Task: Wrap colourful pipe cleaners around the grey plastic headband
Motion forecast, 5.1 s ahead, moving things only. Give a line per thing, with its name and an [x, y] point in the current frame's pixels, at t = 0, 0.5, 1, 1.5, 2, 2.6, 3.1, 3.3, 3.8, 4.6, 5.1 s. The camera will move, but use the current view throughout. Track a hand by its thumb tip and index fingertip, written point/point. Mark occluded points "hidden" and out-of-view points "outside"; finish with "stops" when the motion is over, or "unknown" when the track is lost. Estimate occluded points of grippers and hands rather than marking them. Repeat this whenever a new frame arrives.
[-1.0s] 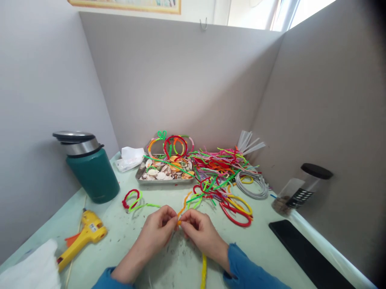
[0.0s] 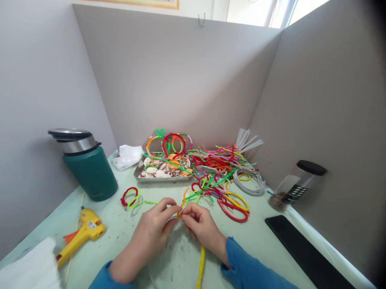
orange pipe cleaner: [183, 203] [179, 210] [180, 216] [179, 228] [179, 237] [181, 238] [182, 237] [185, 234] [176, 211] [186, 203] [181, 205]
left hand: [173, 217]/[183, 212] [175, 217]/[181, 216] [177, 217]/[178, 222] [177, 212]/[175, 223] [176, 220]/[174, 231] [180, 220]/[174, 232] [177, 227]/[177, 228] [178, 225]/[177, 227] [180, 219]/[173, 233] [175, 208]/[179, 212] [179, 219]/[188, 215]
right hand: [182, 216]/[183, 219] [182, 217]/[183, 219] [182, 217]/[183, 220] [195, 196]/[189, 198] [182, 222]/[180, 218] [181, 224]/[179, 223] [181, 222]/[181, 222] [181, 220]/[182, 222] [182, 224]/[180, 224] [185, 214]/[186, 215] [184, 217]/[185, 219]

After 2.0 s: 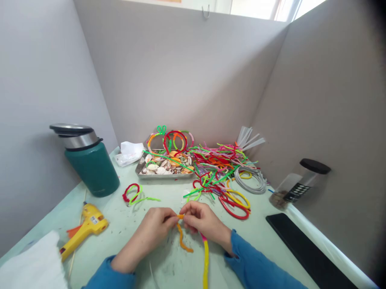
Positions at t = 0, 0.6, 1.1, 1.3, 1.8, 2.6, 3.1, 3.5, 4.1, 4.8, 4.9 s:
orange pipe cleaner: [181, 233] [183, 234] [184, 233] [187, 230] [178, 207] [188, 200] [183, 201] [179, 202] [182, 209] [184, 213] [184, 213]
left hand: [178, 217]/[176, 227] [182, 217]/[175, 228] [179, 223]/[178, 224] [179, 221]/[179, 223] [182, 216]/[175, 229] [177, 205]/[180, 209] [181, 215]/[190, 211] [179, 214]/[187, 212] [178, 213]/[186, 211] [182, 213]/[184, 220] [183, 213]/[183, 222]
right hand: [184, 219]/[182, 215] [183, 220]/[181, 219] [183, 218]/[182, 218] [183, 216]/[183, 218] [183, 220]/[182, 220] [187, 210]/[188, 212] [186, 214]/[187, 215] stops

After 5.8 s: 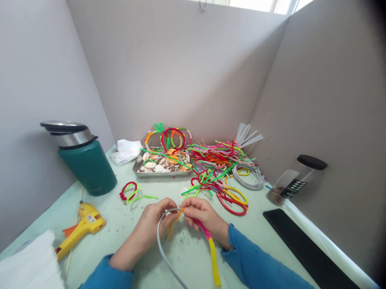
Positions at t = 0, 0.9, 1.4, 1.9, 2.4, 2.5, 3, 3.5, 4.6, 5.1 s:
grey headband partly wrapped in yellow and pink: [181, 210] [182, 216] [182, 219] [181, 213] [179, 212] [180, 212] [181, 210] [181, 212] [181, 210] [181, 208]
orange pipe cleaner: [177, 218] [175, 228] [178, 228] [175, 209] [172, 203] [174, 204] [179, 206] [181, 207] [173, 223] [177, 217]
left hand: [177, 213]/[177, 215] [177, 218]/[179, 219] [179, 220]/[180, 222] [181, 213]/[177, 217] [179, 207]/[174, 217] [179, 207]/[175, 217] [179, 211]/[178, 211] [181, 213]/[188, 207] [183, 209]/[178, 222] [178, 208]/[181, 212]
right hand: [184, 209]/[182, 211] [184, 216]/[181, 215] [185, 218]/[182, 218] [182, 213]/[182, 213] [180, 213]/[181, 214] [181, 213]/[181, 213] [184, 210]/[184, 212] [183, 212]/[185, 213] [182, 212]/[178, 210] [184, 207]/[182, 209]

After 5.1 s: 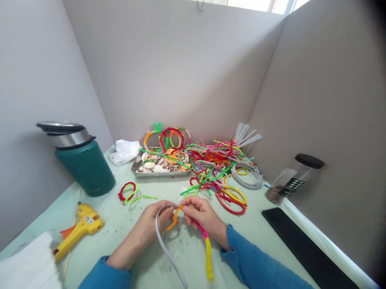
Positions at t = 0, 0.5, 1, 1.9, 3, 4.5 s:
orange pipe cleaner: [176, 218] [180, 225] [181, 215] [182, 205] [178, 212] [179, 215]
left hand: [177, 208]/[180, 212] [176, 216]/[180, 211] [179, 216]/[176, 219] [177, 215]/[184, 212] [179, 213]/[176, 221] [181, 221]/[181, 213]
right hand: [183, 207]/[181, 209] [184, 213]/[180, 213] [182, 217]/[180, 217] [182, 215]/[181, 216] [179, 214]/[181, 213] [184, 208]/[184, 211]

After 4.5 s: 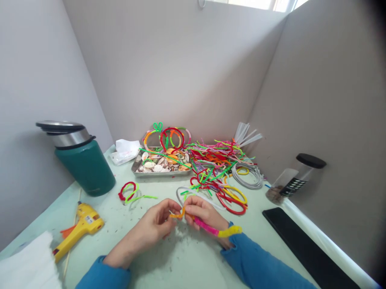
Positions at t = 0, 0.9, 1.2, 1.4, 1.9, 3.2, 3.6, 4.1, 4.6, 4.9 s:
grey headband partly wrapped in yellow and pink: [184, 214] [179, 213] [177, 211] [176, 212] [180, 213] stops
orange pipe cleaner: [180, 215] [178, 211] [174, 206] [174, 206] [177, 202] [178, 211] [176, 215] [178, 213] [180, 212] [181, 211]
left hand: [181, 221]/[181, 212] [182, 214]/[176, 216] [181, 211]/[174, 214] [180, 210]/[173, 212] [179, 211]/[182, 209] [179, 211]/[178, 217] [179, 209]/[176, 220] [177, 213]/[180, 215] [178, 213]/[176, 214] [179, 213]/[175, 212]
right hand: [184, 208]/[185, 211] [181, 215]/[182, 216] [178, 217]/[179, 216] [177, 217]/[179, 217] [181, 213]/[182, 215] [179, 214]/[180, 210] [180, 214]/[179, 212] [183, 211]/[182, 210] [183, 211]/[183, 211] [182, 215]/[182, 214]

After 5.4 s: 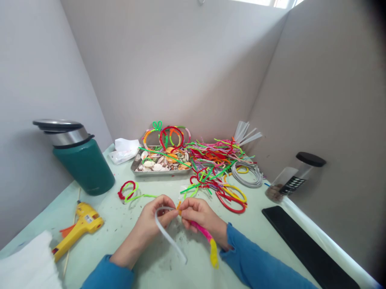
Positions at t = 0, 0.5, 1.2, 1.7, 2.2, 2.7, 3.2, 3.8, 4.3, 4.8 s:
left hand: [180, 209]/[174, 210] [177, 211]/[182, 209] [178, 211]/[182, 209] [177, 210]/[180, 211] [178, 212]/[177, 213] [176, 207]/[172, 212] [177, 212]/[177, 205] [177, 211]/[177, 210] [177, 209]/[174, 212] [178, 210]/[177, 210]

